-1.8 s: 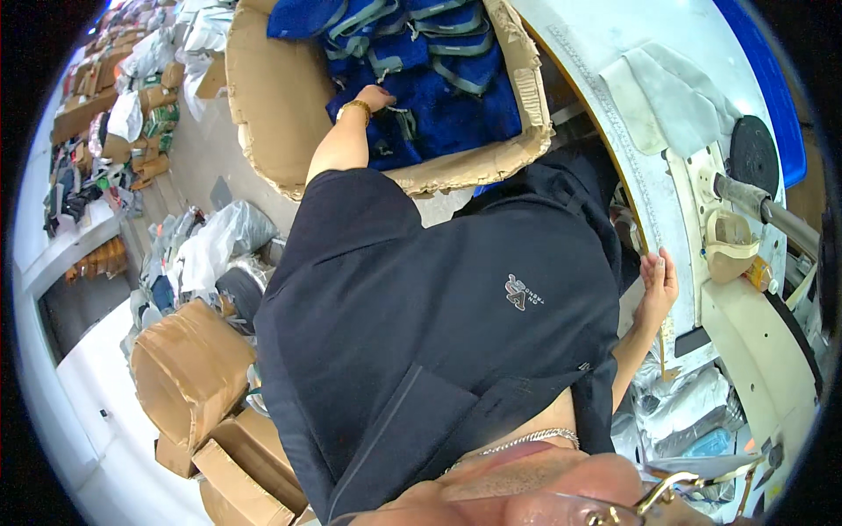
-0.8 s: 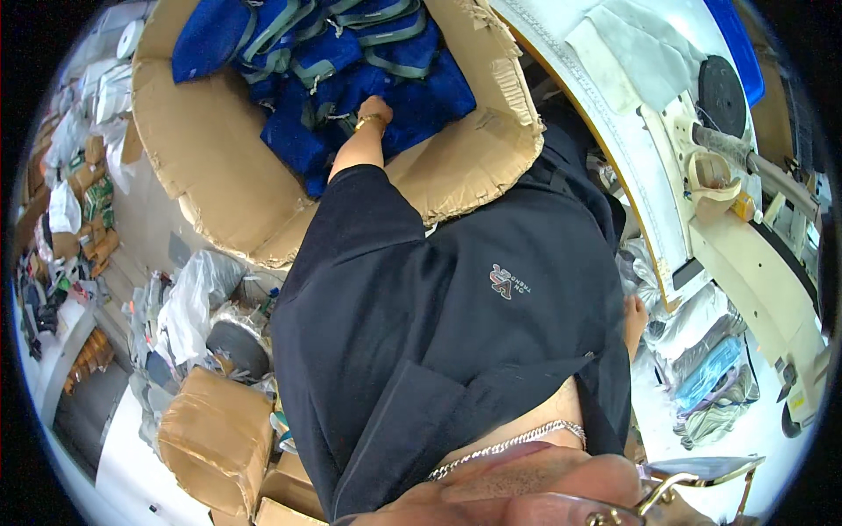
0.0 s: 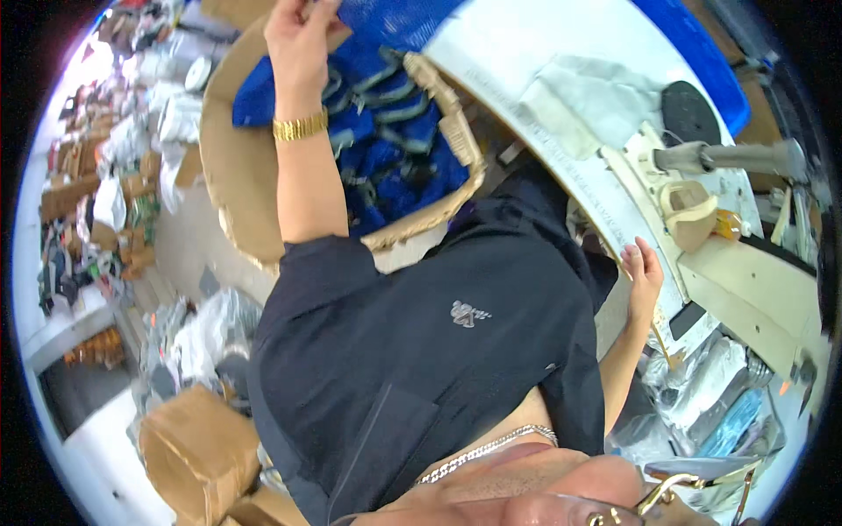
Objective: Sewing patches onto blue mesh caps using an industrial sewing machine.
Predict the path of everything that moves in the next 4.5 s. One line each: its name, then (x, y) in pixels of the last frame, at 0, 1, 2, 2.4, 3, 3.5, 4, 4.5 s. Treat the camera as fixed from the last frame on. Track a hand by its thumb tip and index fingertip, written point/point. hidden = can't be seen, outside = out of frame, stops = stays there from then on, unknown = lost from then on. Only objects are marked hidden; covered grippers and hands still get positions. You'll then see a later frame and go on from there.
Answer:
blue mesh cap with gray-green band: (392, 21) (613, 227) (651, 246) (681, 224) (736, 170) (737, 154) (755, 178) (756, 176)
left hand: outside (586, 195)/(605, 195) (692, 242)/(684, 223) (715, 238)/(716, 224) (758, 180)/(761, 144) (769, 135)/(764, 94) (776, 145)/(776, 131) (775, 146)/(778, 143)
right hand: (636, 249)/(636, 239) (661, 250)/(646, 241) (729, 224)/(727, 215) (717, 251)/(720, 229) (790, 159)/(771, 156) (798, 220)/(804, 208) (775, 185)/(781, 182) (776, 172)/(784, 168)

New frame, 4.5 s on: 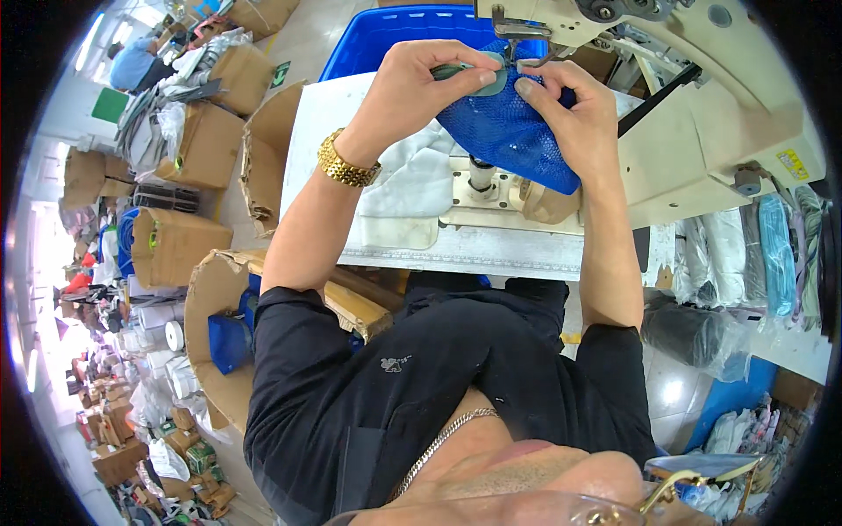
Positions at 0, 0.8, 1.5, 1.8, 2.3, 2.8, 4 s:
blue mesh cap with gray-green band: (507, 124) (511, 117) (510, 123) (511, 116) (518, 108) (508, 90) (530, 91)
left hand: (486, 79)/(491, 68) (487, 69)/(491, 62) (493, 60)/(491, 54) (486, 66)/(487, 52) (487, 67)/(484, 56) (479, 81)/(477, 66) (471, 102)/(493, 92)
right hand: (521, 89)/(524, 71) (522, 70)/(529, 68) (523, 82)/(532, 79) (531, 79)/(545, 85) (539, 72)/(524, 52) (573, 89)/(571, 79) (552, 137)/(524, 105)

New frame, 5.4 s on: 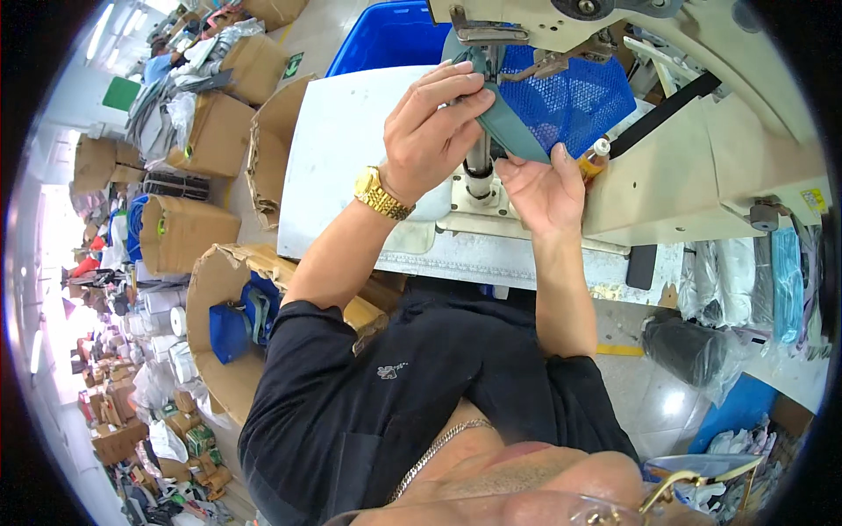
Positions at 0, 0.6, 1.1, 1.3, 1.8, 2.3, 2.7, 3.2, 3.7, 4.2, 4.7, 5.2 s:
blue mesh cap with gray-green band: (553, 100) (558, 106) (563, 119) (561, 128) (554, 138) (550, 134) (550, 140) (550, 139) (550, 137) (553, 125) (552, 116) (554, 113)
left hand: (475, 112)/(489, 97) (473, 106)/(486, 93) (471, 107)/(484, 93) (470, 105)/(484, 89) (475, 103)/(477, 87) (474, 103)/(483, 88) (477, 111)/(482, 93) (475, 107)/(482, 88) (471, 103)/(477, 84) (478, 107)/(481, 84) (478, 108)/(480, 84) (479, 113)/(488, 98)
right hand: (566, 144)/(539, 114) (556, 151)/(524, 118) (560, 182)/(547, 158) (548, 198)/(533, 180) (555, 230)/(524, 209) (593, 210)/(613, 177) (581, 222)/(603, 189) (586, 225)/(605, 189) (588, 222)/(607, 186) (600, 203)/(617, 166) (603, 178)/(616, 143) (606, 153)/(613, 120)

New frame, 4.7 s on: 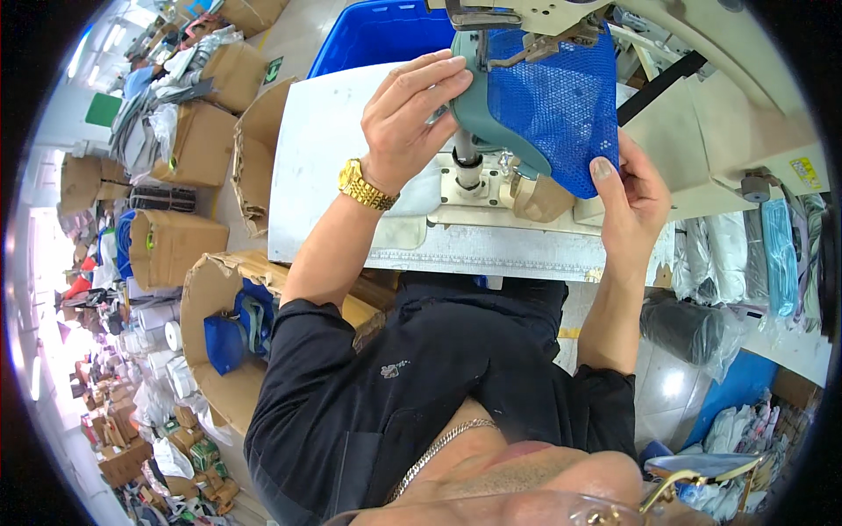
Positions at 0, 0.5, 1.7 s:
blue mesh cap with gray-green band: (541, 103) (542, 99) (517, 134)
right hand: (594, 160)/(605, 126) (596, 136)/(600, 104) (562, 147)/(554, 116)

